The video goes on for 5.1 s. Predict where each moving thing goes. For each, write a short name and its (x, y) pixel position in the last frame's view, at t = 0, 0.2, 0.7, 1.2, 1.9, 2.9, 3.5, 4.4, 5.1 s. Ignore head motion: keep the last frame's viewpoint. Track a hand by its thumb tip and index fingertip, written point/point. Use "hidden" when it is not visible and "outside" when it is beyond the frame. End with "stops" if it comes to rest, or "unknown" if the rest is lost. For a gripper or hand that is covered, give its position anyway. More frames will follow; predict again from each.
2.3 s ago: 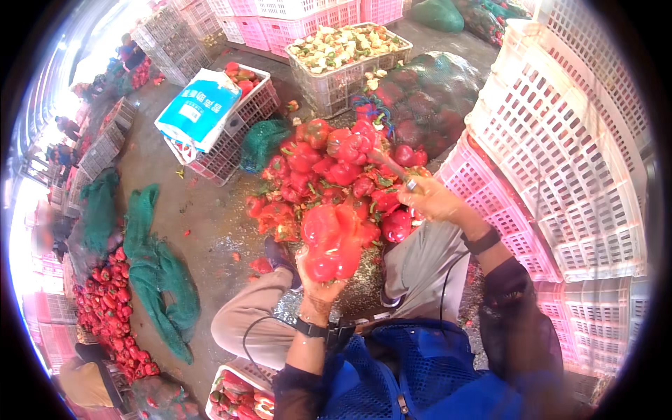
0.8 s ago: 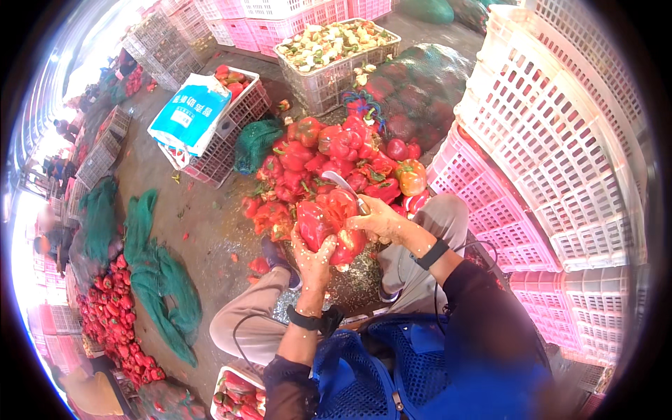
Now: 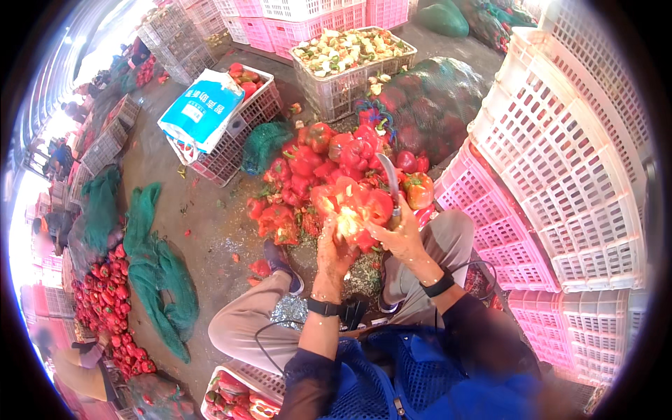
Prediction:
curved knife: (392, 184) (407, 180) (399, 182) (396, 162) (407, 160) (336, 211) (363, 251) (377, 185) (425, 190)
red bell pepper: (352, 210) (354, 210) (357, 201) (381, 206) (371, 205) (348, 226) (346, 229) (365, 203) hidden
left hand: (330, 217)/(342, 210) (333, 225)/(336, 219) (334, 208)/(345, 199) (358, 217)/(349, 205) (329, 208)/(340, 203) (341, 221)/(347, 221) (326, 223)/(333, 225) (365, 249)/(365, 239) (326, 205)/(336, 218)
right hand: (368, 225)/(379, 197) (382, 218)/(390, 192) (381, 227)/(386, 191) (380, 198)/(382, 175) (395, 172)/(399, 181) (355, 232)/(359, 215) (363, 256)/(368, 248) (360, 218)/(361, 208) (587, 172)/(597, 154)

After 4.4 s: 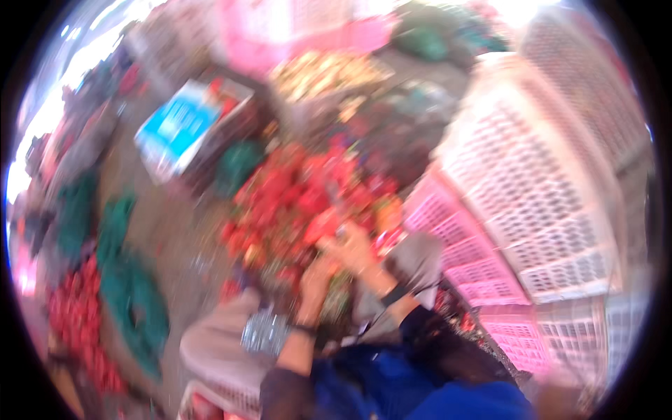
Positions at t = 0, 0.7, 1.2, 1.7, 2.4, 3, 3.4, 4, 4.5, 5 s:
curved knife: (337, 208) (384, 211) (418, 213) (370, 199) (329, 215) hidden hidden (367, 211) (315, 214) (326, 203)
red pepper piece: (286, 279) (286, 279) (286, 279) (291, 275) (304, 244) (516, 101) hidden hidden hidden hidden
split red bell pepper: hidden hidden hidden hidden hidden hidden hidden (260, 220) (259, 240) (290, 237)
left hand: (329, 269)/(329, 261) (289, 228)/(300, 240) (266, 232)/(261, 231) (295, 280)/(282, 276) (295, 248)/(294, 242) (379, 190)/(374, 183) (276, 235)/(264, 234) (261, 224)/(257, 230) (265, 250)/(258, 243) (293, 250)/(291, 239)
right hand: (321, 240)/(322, 230) (546, 181)/(557, 163) (406, 223)/(410, 207) (370, 218)/(372, 204) (329, 238)/(340, 210) (534, 138)/(532, 113) (485, 153)/(488, 129) (363, 218)/(361, 205) (320, 234)/(324, 218) (321, 228)/(324, 211)

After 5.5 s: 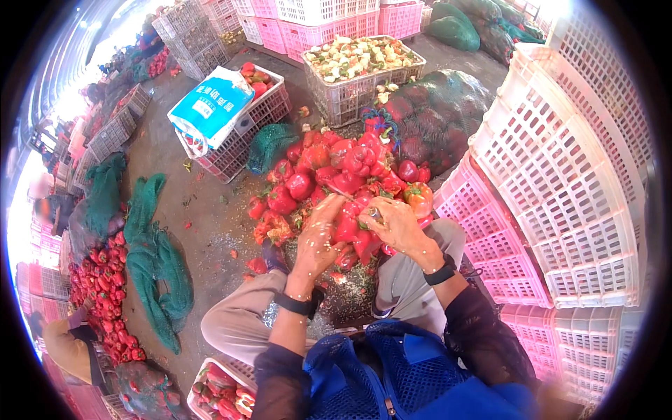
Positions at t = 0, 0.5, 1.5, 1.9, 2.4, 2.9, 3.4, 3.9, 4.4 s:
curved knife: (357, 204) (394, 186) (374, 222) (352, 196) (346, 195) (372, 182) (361, 185) (360, 184) (405, 163)
split red bell pepper: (352, 228) (351, 229) (343, 236) (344, 234) (361, 215) (364, 214) (363, 219) (359, 225) (339, 228)
left hand: (342, 238)/(342, 202) (334, 219)/(332, 211) (323, 238)/(317, 231) (329, 244)/(327, 232) (365, 229)/(341, 190) (347, 212)/(360, 201) (347, 214)/(360, 206) (343, 222)/(336, 203) (312, 226)/(325, 215)
right hand: (364, 216)/(369, 209) (380, 213)/(389, 210) (368, 238)/(377, 236) (352, 214)/(360, 211) (365, 205)/(371, 197) (362, 209)/(368, 199) (353, 226)/(356, 206) (353, 214)/(357, 201) (389, 187)/(387, 183)

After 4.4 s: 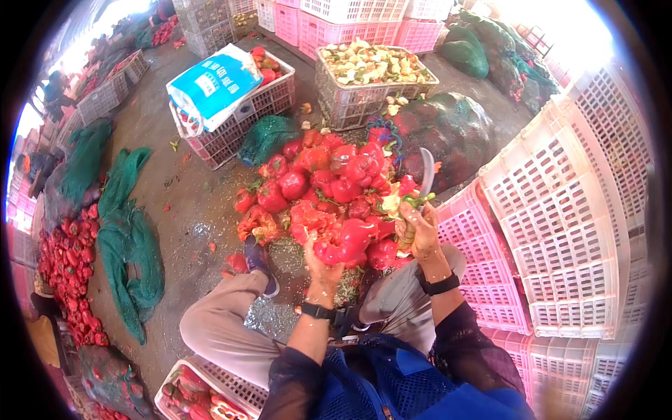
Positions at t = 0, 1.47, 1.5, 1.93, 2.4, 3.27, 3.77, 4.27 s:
curved knife: (425, 184) (432, 201) (427, 200) (387, 210) (349, 205) (358, 214) (541, 85) hidden
broken orange-red bell pepper: (258, 225) (258, 225) (258, 225) (257, 227) (266, 226) (339, 240) (453, 145) hidden
left hand: (313, 232)/(328, 221) (348, 180)/(336, 173) (322, 198)/(314, 194) (268, 230)/(256, 238) (254, 225)/(267, 225) (302, 209)/(316, 212) (252, 228)/(265, 225) (288, 210)/(306, 203)
right hand: (405, 205)/(402, 201) (421, 207)/(416, 204) (417, 208)/(412, 206) (379, 226)/(377, 224) (339, 225)/(343, 222) (348, 243)/(352, 214) (518, 116)/(514, 113) unknown

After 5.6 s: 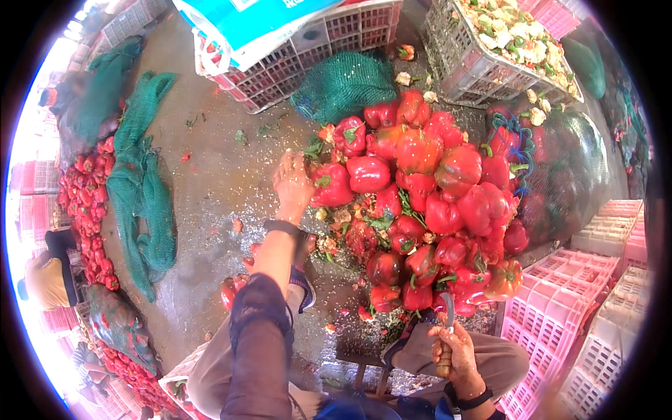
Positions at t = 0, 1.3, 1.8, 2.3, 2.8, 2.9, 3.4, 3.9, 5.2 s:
curved knife: (448, 317) (484, 339) (450, 381) (420, 378) (454, 351) (460, 358) (483, 363) (499, 363) hidden
long red bell pepper: (331, 185) (422, 313) (411, 312) (393, 297) (404, 320) (402, 325) (416, 332) (437, 319) (448, 274)
left hand: (308, 177)/(302, 156) (420, 380)/(420, 337) (418, 377)/(409, 344) (390, 346)/(385, 324) (401, 376)/(398, 347) (397, 376)/(399, 349) (392, 371)/(418, 353) (415, 355)/(428, 342) (446, 333)/(471, 318)
right hand: (444, 329)/(443, 316) (442, 389)/(465, 334) (436, 402)/(451, 387) (409, 398)/(418, 384) (419, 387)/(438, 347) (423, 395)/(435, 355) (446, 392)/(443, 382) (452, 397)/(464, 367) unknown

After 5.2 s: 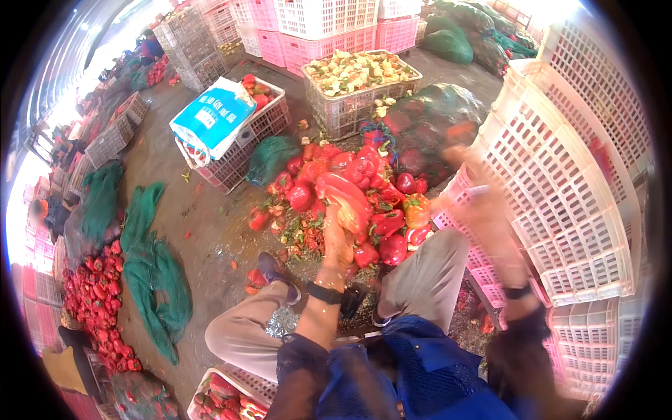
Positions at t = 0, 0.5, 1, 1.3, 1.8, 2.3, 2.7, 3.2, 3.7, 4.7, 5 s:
curved knife: (475, 191) (398, 176) (554, 87) (590, 137) (422, 184) (433, 186) (391, 189) (389, 206) (376, 250) (387, 219) (393, 215)
long red bell pepper: (344, 203) (379, 218) (523, 79) hidden hidden hidden hidden hidden hidden hidden hidden
large red bell pepper: (360, 170) (360, 170) (360, 170) (360, 170) (360, 170) (362, 172) (363, 193) (360, 218) (349, 218) (359, 254) (362, 243)
left hand: (331, 203)/(348, 198) (361, 231)/(372, 228) (329, 238)/(338, 252) (321, 230)/(333, 238) (358, 116)/(344, 117) (369, 184)/(352, 163) (369, 209)/(341, 184) (364, 231)/(340, 207) (346, 227)/(329, 214) (337, 260)/(354, 241) (331, 240)/(339, 220)
right hand: (437, 200)/(455, 150) (385, 214)/(386, 215) (516, 96)/(537, 82) (563, 142)/(582, 118) (412, 204)/(417, 197) (422, 205)/(424, 199) (379, 212)/(380, 202) (385, 238)/(399, 202) (388, 271)/(394, 260) (381, 250)/(371, 241) (394, 240)/(383, 247)

